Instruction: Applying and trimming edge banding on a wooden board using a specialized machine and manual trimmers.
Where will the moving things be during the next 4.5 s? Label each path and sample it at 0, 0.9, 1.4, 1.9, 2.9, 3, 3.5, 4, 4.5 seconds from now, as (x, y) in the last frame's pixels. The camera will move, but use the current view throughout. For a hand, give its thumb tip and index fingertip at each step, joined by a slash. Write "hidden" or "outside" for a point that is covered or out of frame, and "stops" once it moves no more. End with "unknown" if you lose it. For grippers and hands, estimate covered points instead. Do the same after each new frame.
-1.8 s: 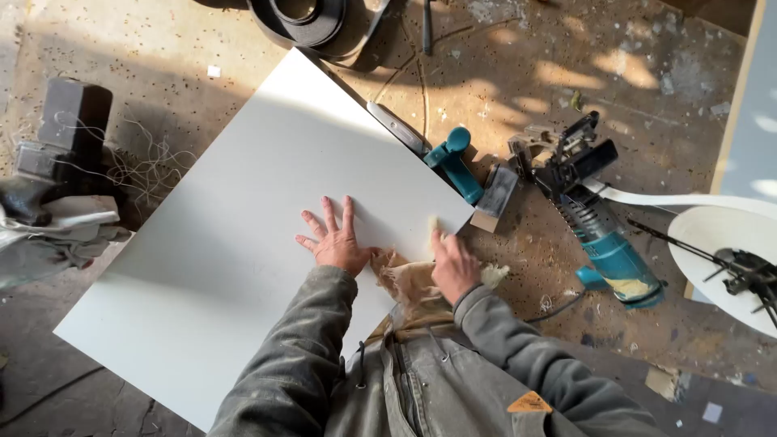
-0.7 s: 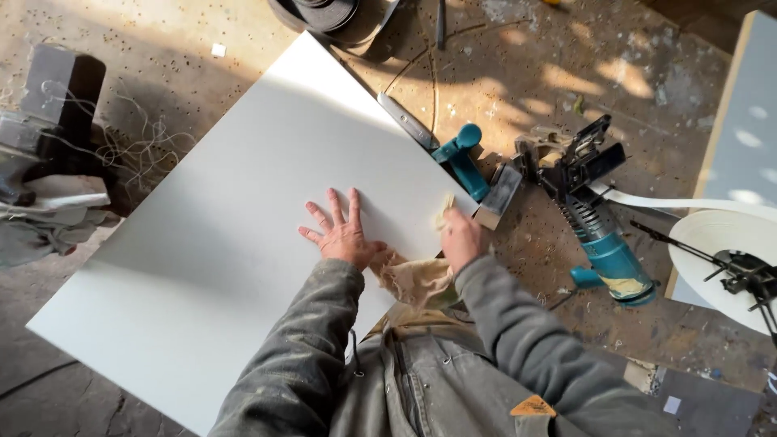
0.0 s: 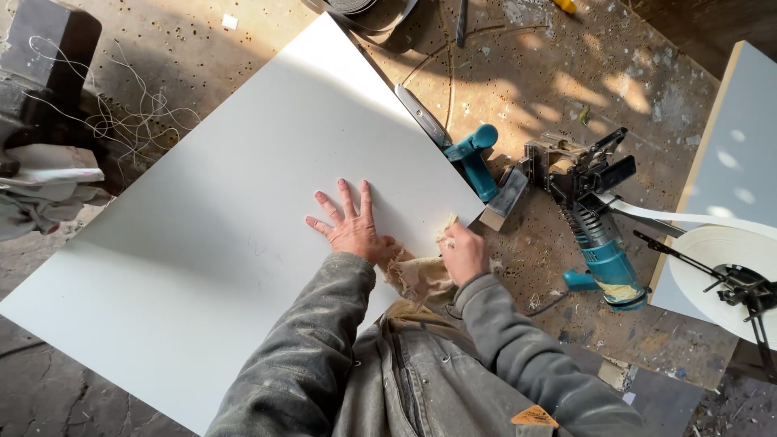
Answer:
white laminated board: (240, 231) (240, 231) (240, 231) (240, 231) (240, 231) (240, 231) (240, 231) (241, 253) (177, 253)
stained yellowish rag: (422, 274) (429, 289) (415, 278) (404, 188) hidden hidden (375, 140) stops
left hand: (397, 246)/(363, 183) (397, 248)/(367, 185) (400, 248)/(365, 186) (393, 242)/(353, 189) (393, 251)/(368, 181) (392, 251)/(366, 181) (405, 247)/(383, 178) (272, 197)/(237, 160) (114, 179)/(75, 178)
right hand: (444, 240)/(447, 232) (459, 227)/(457, 222) (421, 221)/(421, 209) (345, 135)/(337, 125) unknown

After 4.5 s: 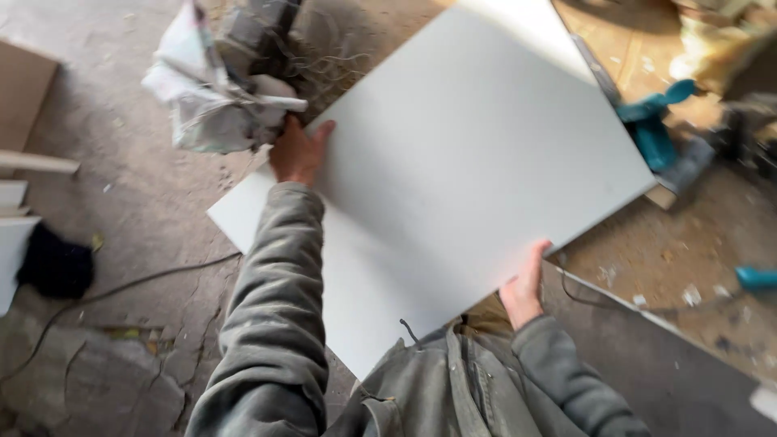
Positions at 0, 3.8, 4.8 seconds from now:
white laminated board: (431, 176) (486, 140) (423, 113)
left hand: (330, 123)/(293, 122) (289, 202)/(338, 152) (295, 181)/(326, 132)
right hand: (546, 242)/(516, 224) outside outside

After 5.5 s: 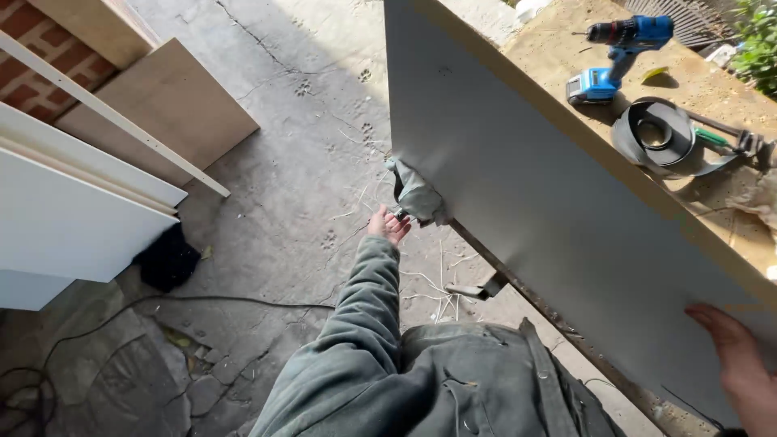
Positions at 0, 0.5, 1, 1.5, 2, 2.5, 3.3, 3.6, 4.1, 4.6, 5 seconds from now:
white laminated board: (571, 218) (514, 225) (545, 215) (563, 210) (561, 233) (648, 388) stops
metal vise handle: (398, 215) (355, 193) (419, 235) (432, 255) (423, 240) (421, 234) (421, 234) (421, 234) hidden hidden hidden
left hand: (380, 204)/(396, 211) (368, 198)/(369, 200) (452, 240)/(469, 254) (461, 268)/(454, 283) (451, 256)/(437, 257) (489, 251)/(476, 257) outside outside outside outside outside
right hand: (670, 302)/(711, 279) (674, 328)/(773, 299) unknown

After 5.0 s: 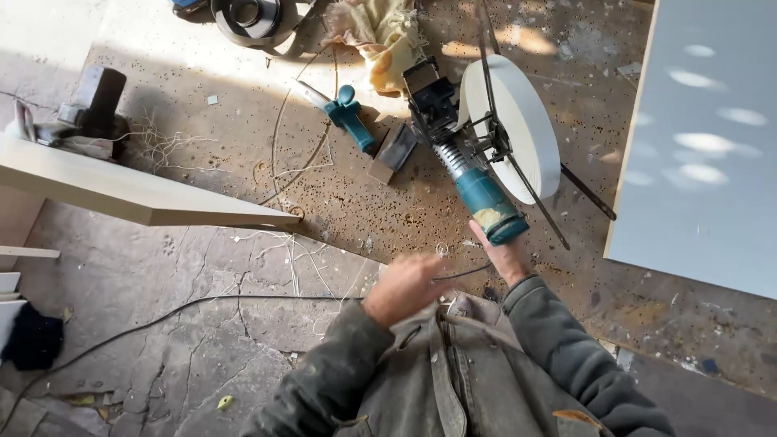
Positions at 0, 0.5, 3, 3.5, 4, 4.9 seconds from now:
teal edge banding machine with tape reel: (464, 170) (534, 223) (554, 236) (556, 257) (460, 434) (172, 327)
left hand: (456, 287)/(449, 264) (525, 210)/(517, 174) (517, 183)/(516, 166) (544, 205)/(543, 197) outside/(492, 370) (20, 388)/(44, 347)
right hand: (471, 224)/(481, 218) (562, 312)/(570, 307) unknown

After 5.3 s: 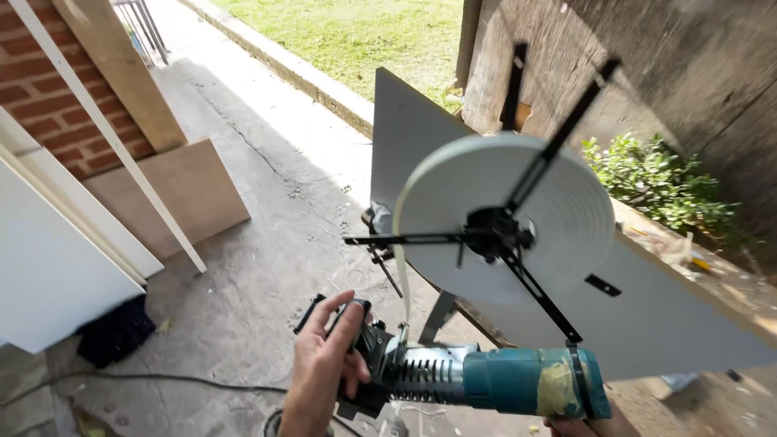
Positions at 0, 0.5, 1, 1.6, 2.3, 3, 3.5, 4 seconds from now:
teal edge banding machine with tape reel: (455, 370) (324, 180) (393, 85) (422, 84) (430, 91) (423, 88) (423, 93) (427, 96)
left hand: (355, 310)/(354, 298) (211, 91)/(243, 117) outside/(321, 8) outside outside/(363, 14) (361, 17)/(364, 23) stops
right hand: (556, 417)/(558, 397) (409, 223)/(407, 223) (468, 148)/(478, 166) (504, 157)/(511, 164) (508, 154)/(513, 163) (524, 123)/(507, 141) (522, 134)/(503, 159) (527, 140)/(508, 166)

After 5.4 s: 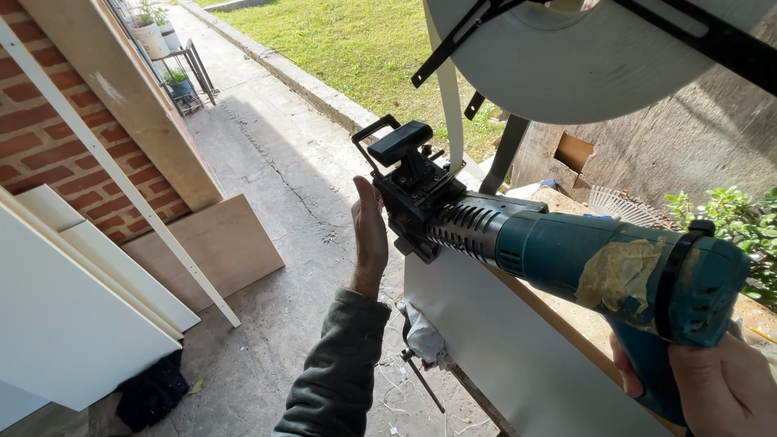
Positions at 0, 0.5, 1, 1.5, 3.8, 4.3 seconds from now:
teal edge banding machine with tape reel: (500, 237) (531, 233) (535, 248) (541, 254) hidden hidden
left hand: (356, 181)/(379, 199) (365, 188)/(401, 176) (393, 187)/(394, 172) (401, 182)/(394, 167) (367, 192)/(383, 206) (387, 218)/(391, 218)
right hand: (680, 322)/(631, 307) (716, 331)/(693, 340) (683, 373)/(664, 384) (695, 385)/(679, 391) unknown

